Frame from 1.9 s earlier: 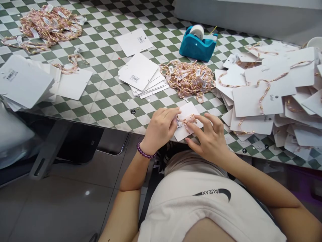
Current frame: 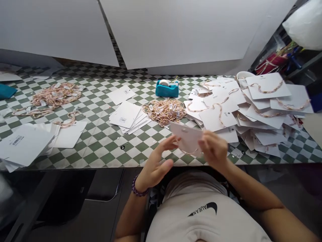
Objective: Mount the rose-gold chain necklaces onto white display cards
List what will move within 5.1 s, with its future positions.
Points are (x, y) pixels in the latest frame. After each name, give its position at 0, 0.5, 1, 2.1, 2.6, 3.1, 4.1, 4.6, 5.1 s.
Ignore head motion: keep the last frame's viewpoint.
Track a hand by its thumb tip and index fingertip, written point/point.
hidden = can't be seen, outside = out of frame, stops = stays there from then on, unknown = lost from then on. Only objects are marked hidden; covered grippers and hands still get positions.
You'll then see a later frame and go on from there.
white display card: hidden (131, 117) (140, 124) (128, 121) (136, 127) (152, 119) (166, 136) (169, 137) (170, 140)
rose-gold chain necklace: hidden hidden hidden (169, 92) (174, 53) (162, 38) (169, 143) (174, 132) (173, 143)
left hand: (171, 159)/(177, 135) (141, 124)/(133, 113) (141, 136)/(143, 131) (122, 122)/(122, 115) (128, 125)/(131, 120) (146, 116)/(150, 109) (147, 128)/(160, 123) (156, 130)/(163, 122) (158, 130)/(160, 124)

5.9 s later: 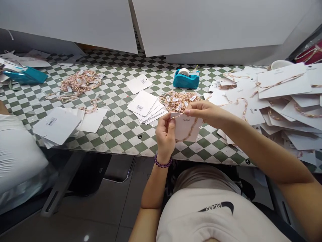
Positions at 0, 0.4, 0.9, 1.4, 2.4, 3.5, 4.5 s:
rose-gold chain necklace: (191, 132) (188, 135) (196, 117) (210, 104) (194, 113) (188, 118) (190, 132)
left hand: (173, 119)/(172, 113) (172, 120)/(172, 113) (179, 122)/(175, 113) (174, 120)/(170, 114) (187, 125)/(179, 113) (191, 127)/(189, 121) (189, 126)/(190, 118)
right hand: (183, 113)/(190, 118) (183, 130)/(185, 123) (186, 98)/(191, 101) (190, 70)/(185, 76) (169, 56)/(168, 64) (148, 73)/(147, 79) (187, 112)/(184, 109)

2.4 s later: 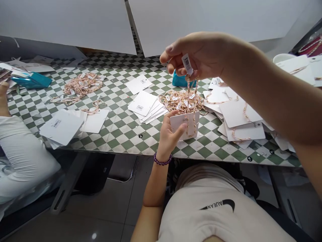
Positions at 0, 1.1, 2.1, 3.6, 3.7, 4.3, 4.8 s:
white display card: (185, 126) (187, 129) (187, 130) (231, 131) (231, 132) (239, 132) (237, 131)
rose-gold chain necklace: (192, 111) (187, 116) (189, 130) (233, 140) stops
left hand: (186, 123)/(178, 112) (190, 125)/(188, 119) (188, 124)/(189, 116) (227, 118)/(222, 104) (227, 117)/(222, 104) (234, 119)/(225, 112) (227, 121)/(220, 127)
right hand: (164, 54)/(163, 63) (146, 73)/(145, 79) (185, 110)/(183, 107) (237, 129)/(231, 122) (237, 130)/(231, 123) (237, 135)/(239, 131) (236, 132)/(238, 128)

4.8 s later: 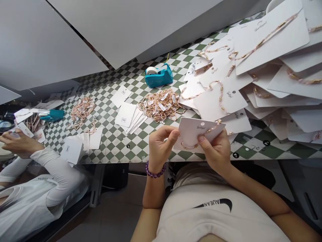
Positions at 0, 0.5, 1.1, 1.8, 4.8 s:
white display card: (198, 135) (180, 127) (155, 127) (153, 127) hidden
rose-gold chain necklace: (191, 146) (182, 142) (159, 138) (156, 138) (152, 150)
left hand: (178, 130)/(181, 133) (168, 133)/(168, 124) (142, 132)/(144, 122) (139, 130)/(144, 120) unknown
right hand: (198, 135)/(205, 129) (190, 128)/(199, 108) (173, 123)/(171, 117) (162, 124)/(166, 122) (161, 158)/(159, 141)

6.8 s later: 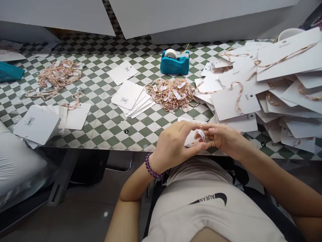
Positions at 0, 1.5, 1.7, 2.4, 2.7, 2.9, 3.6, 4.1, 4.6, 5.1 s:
rose-gold chain necklace: (200, 134) (195, 132) stops
left hand: (204, 142)/(199, 130) (195, 140)/(196, 125) (194, 138)/(193, 128) (191, 133)/(192, 128) (192, 134)/(191, 129) (192, 133)/(191, 129) (191, 132)/(191, 129) (191, 132)/(191, 129) (190, 131)/(191, 131) (192, 132)/(193, 127)
right hand: (206, 130)/(196, 129) (200, 140)/(196, 137) (199, 140)/(197, 138) (198, 136)/(196, 133) (199, 136)/(198, 133) (199, 137)/(197, 133) stops

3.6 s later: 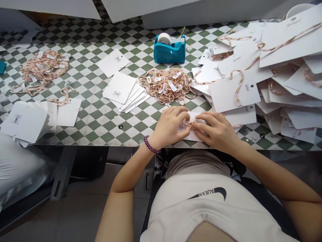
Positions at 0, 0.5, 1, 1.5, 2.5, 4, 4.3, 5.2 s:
white display card: (194, 126) (193, 126) (193, 126) (193, 126) (193, 126) (184, 127) stops
rose-gold chain necklace: (189, 124) (190, 124) (189, 125) (190, 124) (189, 124) (181, 127) (181, 126) (183, 126)
left hand: (188, 126)/(187, 123) (188, 126)/(188, 123) (187, 125)/(188, 124) (189, 126)/(190, 121) (189, 125)/(188, 122) (181, 129)/(181, 127) (181, 127)/(180, 128) (182, 127)/(180, 125)
right hand: (196, 130)/(194, 127) (197, 129)/(193, 127) (197, 129)/(193, 125) (197, 129)/(192, 127) (196, 129)/(192, 125) (189, 130)/(182, 127) (189, 128)/(182, 125) (188, 127)/(182, 125)

